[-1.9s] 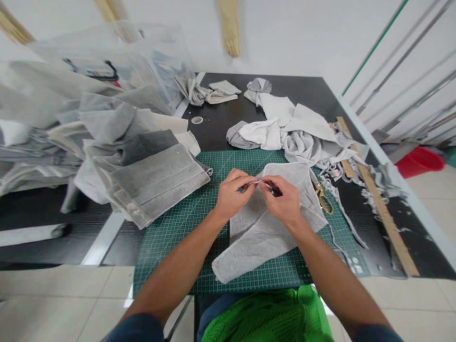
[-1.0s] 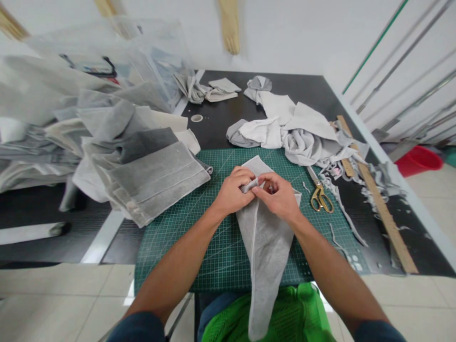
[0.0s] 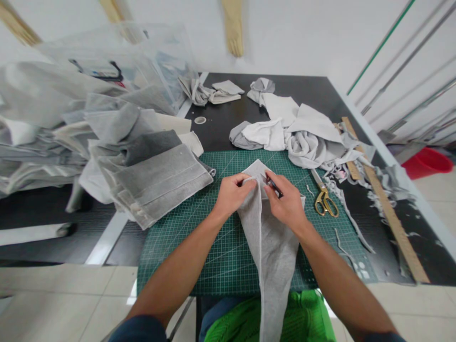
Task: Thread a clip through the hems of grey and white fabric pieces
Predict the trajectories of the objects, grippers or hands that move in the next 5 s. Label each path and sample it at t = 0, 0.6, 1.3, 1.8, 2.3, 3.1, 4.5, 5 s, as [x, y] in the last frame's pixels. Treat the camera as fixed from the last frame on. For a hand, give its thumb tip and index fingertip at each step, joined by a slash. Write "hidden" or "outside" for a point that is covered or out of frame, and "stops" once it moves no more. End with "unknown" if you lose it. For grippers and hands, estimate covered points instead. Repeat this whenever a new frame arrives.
grey fabric piece: [271, 241] [276, 241] [277, 243] [277, 243] [278, 244] stops
left hand: [255, 182]/[256, 186] [255, 181]/[257, 183] [254, 180]/[253, 190] [256, 181]/[257, 189] [259, 182]/[261, 187] [261, 183]/[265, 182] stops

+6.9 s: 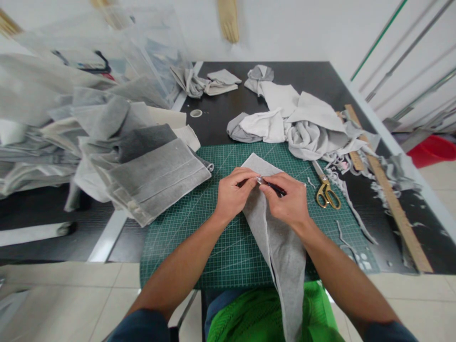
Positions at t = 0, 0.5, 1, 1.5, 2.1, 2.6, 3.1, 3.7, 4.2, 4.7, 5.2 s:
grey fabric piece: [281, 241] [281, 242] [281, 242] [281, 240] [274, 228] [251, 218] [251, 200] [255, 185] [254, 186] [253, 192] [253, 180]
small black-handled metal tool: [272, 186] [271, 186] [271, 186] [278, 184] [279, 180] [278, 191] [305, 167] [296, 159] [294, 161] [295, 178] [287, 182]
left hand: [257, 179]/[261, 178] [257, 179]/[261, 179] [257, 179]/[261, 179] [256, 177]/[258, 177] [242, 164]/[239, 179] [223, 152]/[223, 163] [210, 153]/[223, 169] [214, 180]/[211, 183] unknown
right hand: [263, 187]/[260, 182] [263, 186]/[260, 183] [263, 186]/[260, 183] [268, 181]/[266, 179] [274, 183]/[273, 179] [274, 197]/[275, 197] [294, 169]/[295, 170] [290, 161]/[291, 162] [290, 161]/[287, 158] [290, 183]/[291, 186] [276, 182]/[284, 179]

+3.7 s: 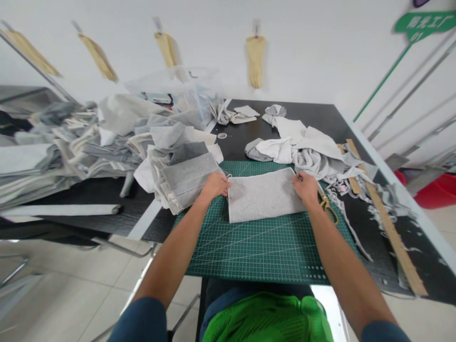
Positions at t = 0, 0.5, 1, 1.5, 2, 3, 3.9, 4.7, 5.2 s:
grey fabric piece: [264, 195] [262, 196] [261, 200] [262, 189] [256, 186] [224, 180] [188, 178] [198, 174] [198, 174]
white fabric piece: [275, 149] [275, 149] [275, 149] [275, 149] [275, 149] [275, 149] [274, 149] [275, 160] [278, 166]
small black-handled metal tool: [299, 177] [298, 178] [297, 191] [290, 194] [287, 184] [251, 172] hidden [282, 175] hidden
right hand: [294, 177]/[295, 179] [293, 178]/[292, 176] [292, 194]/[293, 197] [281, 193]/[288, 192] [280, 186]/[283, 175] [239, 173]/[243, 166] [259, 158]/[260, 155] [279, 175]/[276, 176] [278, 183]/[279, 189]

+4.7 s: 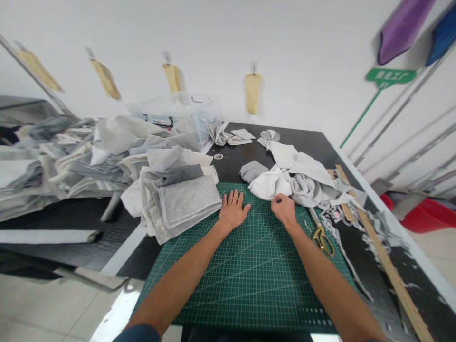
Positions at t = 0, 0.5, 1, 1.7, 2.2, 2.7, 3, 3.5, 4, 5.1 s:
white fabric piece: [271, 184] [274, 191] [276, 193] [265, 205] stops
small black-handled metal tool: [278, 200] hidden hidden [285, 208] [279, 212] [277, 213] [281, 212] [283, 213] [279, 212] [277, 209]
left hand: [249, 206]/[242, 194] [249, 199]/[245, 189] [261, 216]/[267, 219] [250, 201]/[246, 212] [244, 209]/[250, 202] [255, 201]/[253, 207] [262, 206]/[255, 207] [254, 196]/[250, 207] [267, 209]/[257, 216] [260, 203]/[258, 209]
right hand: [275, 200]/[273, 201] [274, 210]/[276, 216] unknown

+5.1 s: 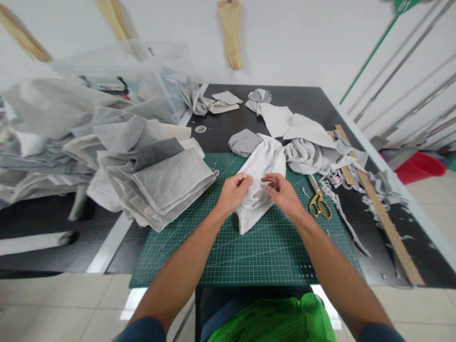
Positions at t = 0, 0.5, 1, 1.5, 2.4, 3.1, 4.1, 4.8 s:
left hand: [253, 179]/[252, 186] [252, 178]/[252, 181] [256, 182]/[258, 184] [258, 184]/[259, 185] [258, 183]/[259, 187] [255, 182]/[254, 186] [260, 187]/[261, 187] [260, 187]/[260, 188]
right hand: [265, 187]/[264, 177] [263, 185]/[261, 170] [261, 189]/[256, 179] [262, 188]/[255, 182] [262, 188]/[255, 187] [265, 185]/[260, 180] [261, 188]/[257, 186] [260, 188]/[257, 190]

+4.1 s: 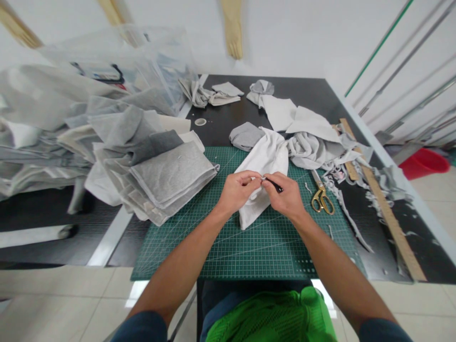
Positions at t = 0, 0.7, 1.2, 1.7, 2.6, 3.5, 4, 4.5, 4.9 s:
small black-handled metal tool: [273, 183] [273, 184] [274, 185] [282, 174] [284, 176] [281, 183] [286, 179] [281, 182] [290, 176]
left hand: [262, 182]/[263, 181] [262, 182]/[263, 183] [262, 182]/[262, 183] [256, 173]/[256, 176] [253, 176]/[251, 184] [259, 178]/[252, 188] [260, 180]/[259, 187] [264, 181]/[258, 193] [262, 178]/[257, 189]
right hand: [263, 183]/[259, 181] [263, 183]/[259, 184] [263, 184]/[260, 187] [274, 174]/[268, 174] [272, 181]/[270, 173] [265, 183]/[263, 182] [271, 179]/[277, 191] [264, 183]/[264, 185] [273, 174]/[273, 178]

